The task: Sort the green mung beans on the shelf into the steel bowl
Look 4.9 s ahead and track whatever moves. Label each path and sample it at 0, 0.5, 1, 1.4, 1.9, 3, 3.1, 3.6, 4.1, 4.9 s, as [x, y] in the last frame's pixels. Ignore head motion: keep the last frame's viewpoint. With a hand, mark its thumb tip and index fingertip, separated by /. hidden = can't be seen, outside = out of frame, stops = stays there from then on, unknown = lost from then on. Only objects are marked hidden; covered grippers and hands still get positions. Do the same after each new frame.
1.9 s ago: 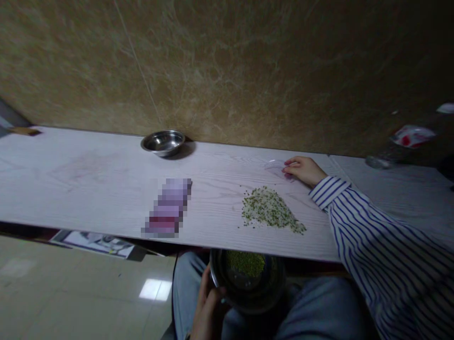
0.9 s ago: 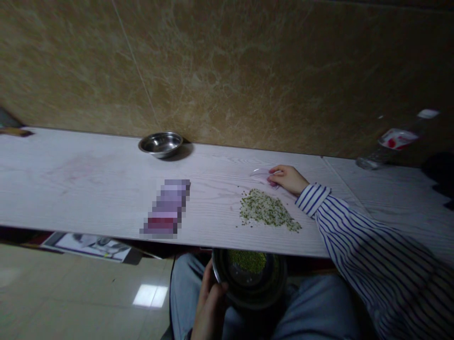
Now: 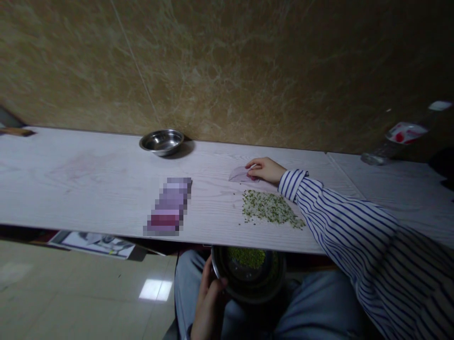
clear plastic protractor: [243, 175] [234, 199] [242, 215] [254, 217] [270, 202] [263, 226] [265, 223] [275, 232] [273, 241] [266, 242]
pile of mixed mung beans and rice: [269, 208] [269, 208] [272, 215] [274, 216] [272, 214] [273, 211] [273, 209] [273, 211] stops
right hand: [246, 175]/[245, 170] [240, 195]/[236, 191] [248, 209]/[243, 204] [259, 208]/[254, 206] [283, 203]/[275, 195] [279, 231]/[272, 222] [282, 229]/[275, 220] [291, 239]/[284, 231] [291, 249]/[283, 241] [285, 252]/[275, 243]

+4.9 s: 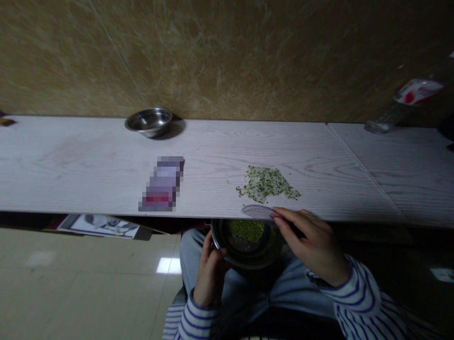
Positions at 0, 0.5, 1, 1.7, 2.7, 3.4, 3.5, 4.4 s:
clear plastic protractor: [260, 212] [266, 204] [261, 199] [260, 195] [254, 192] [259, 196] [257, 198] [255, 194]
left hand: [225, 247]/[217, 225] [224, 246]/[216, 226] [223, 245]/[215, 225] [221, 245]/[213, 225] [219, 242]/[213, 224] stops
right hand: [278, 219]/[268, 212] [282, 211]/[275, 203] [275, 207]/[269, 197] [274, 201]/[268, 192] [268, 198]/[263, 189] [271, 203]/[267, 194] [271, 205]/[267, 196] [269, 201]/[263, 192]

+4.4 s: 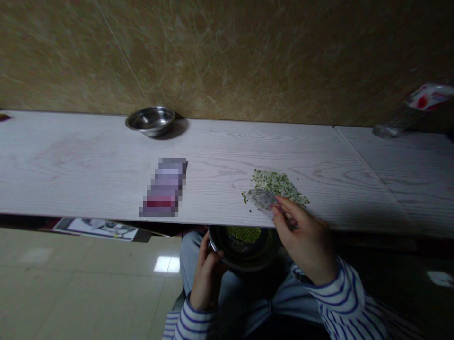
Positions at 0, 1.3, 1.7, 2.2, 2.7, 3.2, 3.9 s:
clear plastic protractor: [263, 200] [256, 203] [253, 207] [247, 190] [265, 202] [281, 215] [258, 216]
right hand: [278, 209]/[272, 198] [272, 211]/[269, 200] [267, 216]/[265, 205] [259, 194]/[254, 186] [277, 210]/[276, 201] [293, 223]/[292, 216] [274, 227]/[270, 218]

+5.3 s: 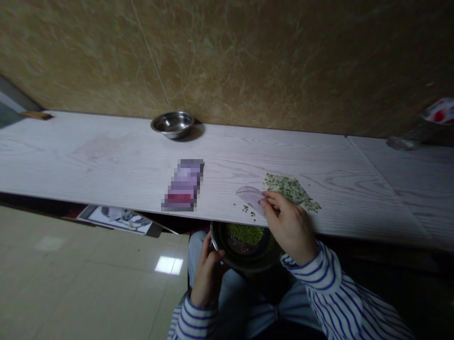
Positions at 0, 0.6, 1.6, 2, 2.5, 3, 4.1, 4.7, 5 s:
clear plastic protractor: [251, 197] [242, 214] [308, 206] [340, 215] [347, 216] [293, 214] [283, 192] [297, 181] [294, 182]
steel bowl with green mung beans: [246, 243] [245, 244] [265, 262] [277, 262] [285, 259] [282, 257] stops
left hand: [223, 248]/[217, 226] [221, 248]/[215, 227] [241, 265]/[231, 242] [252, 261]/[240, 241] [262, 259]/[253, 238] [259, 261]/[249, 240] [254, 260]/[242, 237] [258, 258]/[245, 239] [258, 260]/[245, 238]
right hand: [265, 202]/[260, 195] [258, 217]/[251, 210] [326, 216]/[322, 206] [358, 223]/[353, 214] [369, 221]/[356, 212] [312, 214]/[302, 212] [296, 194]/[289, 190] [311, 183]/[303, 179] [308, 184]/[300, 180]

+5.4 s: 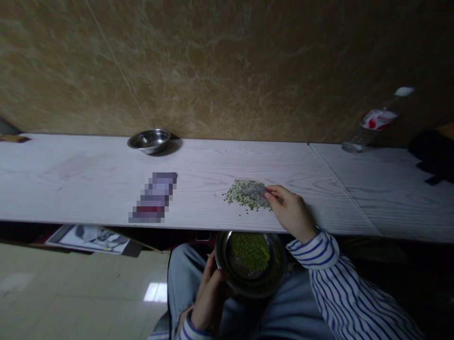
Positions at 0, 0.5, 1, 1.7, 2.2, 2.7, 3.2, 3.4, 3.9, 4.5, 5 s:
clear plastic protractor: [255, 192] [260, 200] [265, 205] [263, 207] [265, 213] [262, 210] [263, 206] [260, 205] [260, 207] stops
right hand: [267, 194]/[261, 190] [272, 201]/[266, 197] [279, 206]/[273, 203] [277, 209]/[270, 206] [280, 213]/[274, 210] [277, 210]/[271, 207] [278, 208]/[272, 204] [273, 207]/[268, 203] stops

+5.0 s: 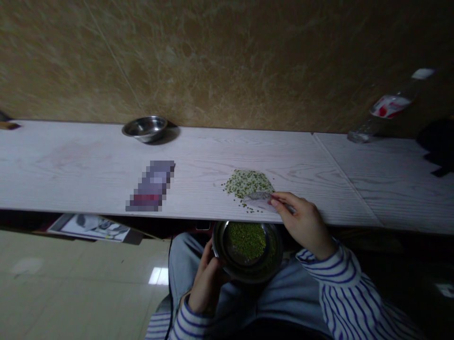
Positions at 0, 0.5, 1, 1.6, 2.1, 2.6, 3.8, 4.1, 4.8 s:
clear plastic protractor: [260, 199] [259, 195] [256, 193] [254, 194] [256, 194] [249, 195] [259, 209] [267, 204] [238, 214]
steel bowl with green mung beans: [248, 248] [247, 248] [247, 248] [246, 247] [246, 247] [245, 248] [248, 246] [246, 246] [236, 246]
left hand: [226, 254]/[220, 234] [223, 254]/[218, 234] [224, 254]/[218, 233] [223, 254]/[217, 233] [222, 253]/[216, 233] [222, 254]/[215, 233] [224, 251]/[218, 230] [223, 251]/[216, 230] [211, 255]/[206, 232]
right hand: [274, 200]/[268, 197] [272, 197]/[266, 193] [270, 196]/[264, 192] [267, 195]/[261, 192] [270, 196]/[263, 193] [263, 194]/[256, 191] [273, 211]/[269, 205] [277, 207]/[274, 202] [250, 215]/[244, 210]

